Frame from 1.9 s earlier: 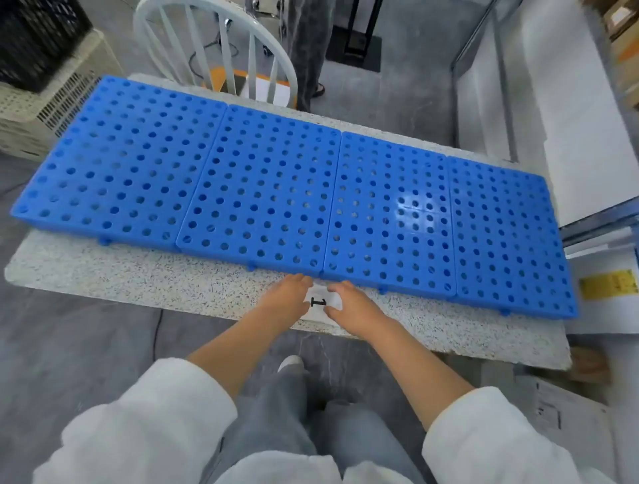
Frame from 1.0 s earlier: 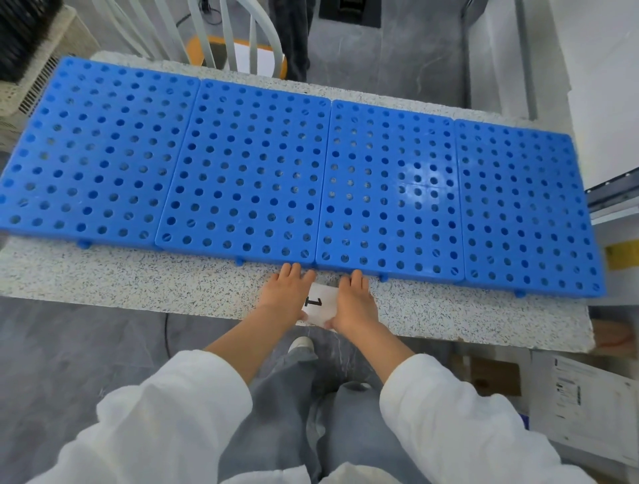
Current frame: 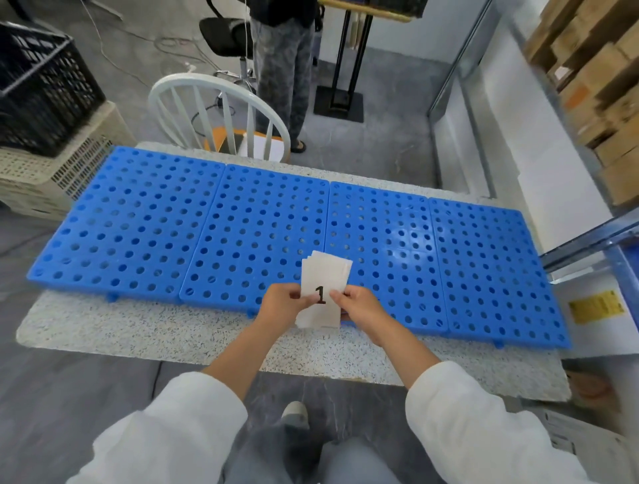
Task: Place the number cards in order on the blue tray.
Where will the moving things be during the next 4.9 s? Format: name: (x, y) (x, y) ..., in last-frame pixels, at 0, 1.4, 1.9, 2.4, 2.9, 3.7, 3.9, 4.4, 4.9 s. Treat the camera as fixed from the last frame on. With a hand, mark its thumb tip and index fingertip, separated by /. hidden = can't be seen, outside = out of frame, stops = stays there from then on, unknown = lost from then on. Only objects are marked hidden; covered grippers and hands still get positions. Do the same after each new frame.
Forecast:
white number card 1: (321, 294) (211, 214) (129, 220) (121, 252) stops
white number card 2: hidden hidden (170, 210) (173, 224) (169, 226) (224, 231) (238, 242) (252, 269) (251, 268)
white number card 3: hidden hidden hidden hidden hidden (274, 222) (310, 242) (344, 258) (341, 258)
white number card 4: hidden hidden hidden hidden hidden hidden (262, 244) (296, 259) (294, 261)
left hand: (317, 297)/(304, 306) (199, 214)/(197, 223) (110, 215)/(111, 221) (107, 246)/(89, 255) (86, 231)/(90, 233) (211, 222)/(182, 230) (224, 234)/(215, 249) (245, 262)/(227, 268) (240, 259)/(230, 254)
right hand: (332, 289)/(325, 293) (237, 198)/(233, 201) (172, 197)/(166, 200) (172, 212)/(166, 217) (169, 213)/(166, 212) (245, 225)/(241, 224) (280, 241)/(276, 246) (314, 258)/(313, 257) (312, 258)/(314, 255)

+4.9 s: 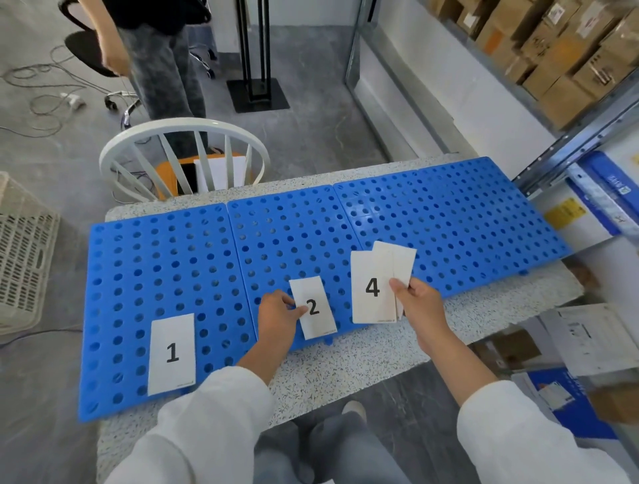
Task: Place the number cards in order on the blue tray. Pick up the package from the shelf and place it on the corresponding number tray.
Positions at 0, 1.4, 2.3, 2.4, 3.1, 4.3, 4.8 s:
white number card 3: (399, 264) (439, 229) (436, 273) stops
white number card 4: (373, 287) (464, 228) (496, 240) (498, 250) (511, 253) stops
left hand: (305, 304)/(292, 304) (434, 234)/(427, 247) (430, 275)/(411, 275) (432, 263)/(415, 263) (471, 240)/(460, 236) outside outside
right hand: (393, 278)/(390, 274) (477, 227)/(473, 234) (507, 238)/(504, 243) (508, 244)/(504, 248) (531, 253)/(523, 251) outside outside

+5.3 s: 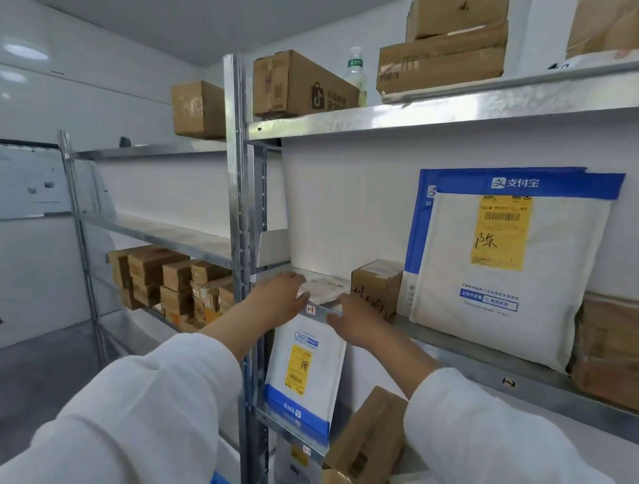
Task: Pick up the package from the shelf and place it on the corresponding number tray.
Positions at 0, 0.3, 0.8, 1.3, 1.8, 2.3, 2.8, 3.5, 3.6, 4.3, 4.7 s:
small white packet with barcode label: (323, 290) (323, 290) (318, 286) (298, 286) (187, 379) outside hidden hidden hidden hidden hidden
left hand: (308, 291)/(304, 278) (313, 281)/(308, 271) (296, 275)/(292, 281) (287, 289)/(285, 285) (165, 399)/(155, 390) outside unknown
right hand: (328, 310)/(336, 305) (318, 299)/(326, 294) (307, 293)/(321, 293) (314, 278)/(321, 283) (207, 381)/(208, 374) outside unknown

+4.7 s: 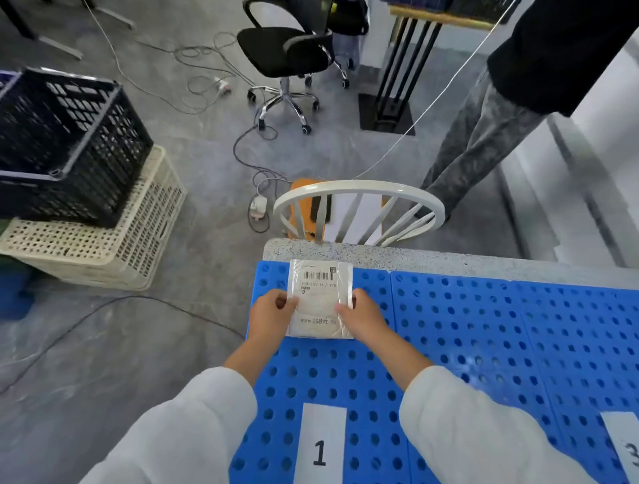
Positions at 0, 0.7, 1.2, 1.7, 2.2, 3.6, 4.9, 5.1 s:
left hand: (295, 296)/(292, 303) (322, 272)/(317, 270) outside unknown
right hand: (339, 303)/(344, 304) (396, 286)/(399, 283) outside unknown

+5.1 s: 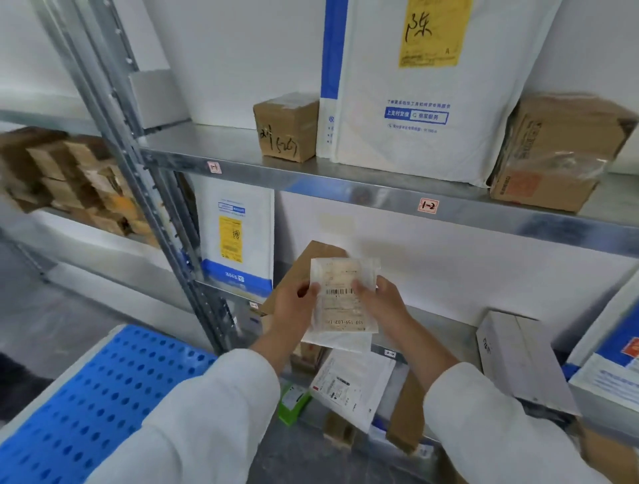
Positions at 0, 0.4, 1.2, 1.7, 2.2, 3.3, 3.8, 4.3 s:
white packet with yellowed label: (341, 300) (208, 413) hidden hidden hidden hidden hidden hidden
left hand: (314, 281)/(320, 286) (166, 406)/(174, 426) unknown
right hand: (352, 278)/(356, 280) (222, 370)/(226, 359) outside unknown

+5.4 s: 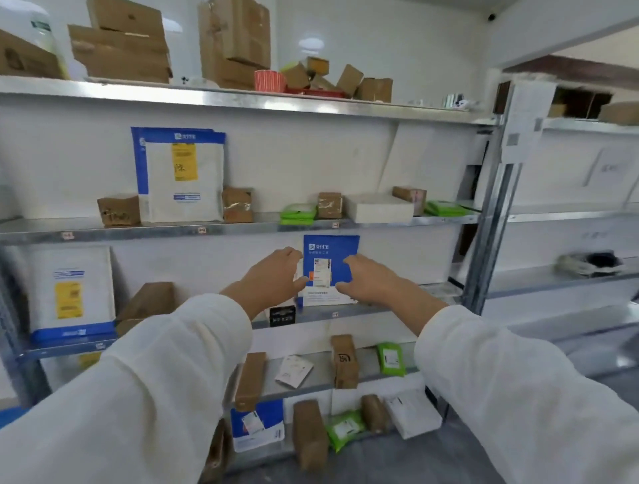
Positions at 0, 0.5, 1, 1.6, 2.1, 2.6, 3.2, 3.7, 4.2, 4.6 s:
left hand: (308, 273)/(303, 248) (306, 296)/(305, 280) (369, 282)/(366, 270) (422, 272)/(418, 266) (434, 273)/(429, 268) (428, 274)/(425, 270) (426, 287)/(422, 284) (435, 287)/(428, 291) (428, 282)/(424, 283) (429, 279)/(424, 279)
right hand: (336, 284)/(345, 260) (324, 308)/(331, 295) (391, 289)/(398, 280) (442, 279)/(446, 274) (445, 279)/(449, 276) (438, 283)/(442, 283) (434, 296)/(443, 304) (445, 294)/(449, 298) (450, 293)/(450, 290) (446, 276)/(444, 276)

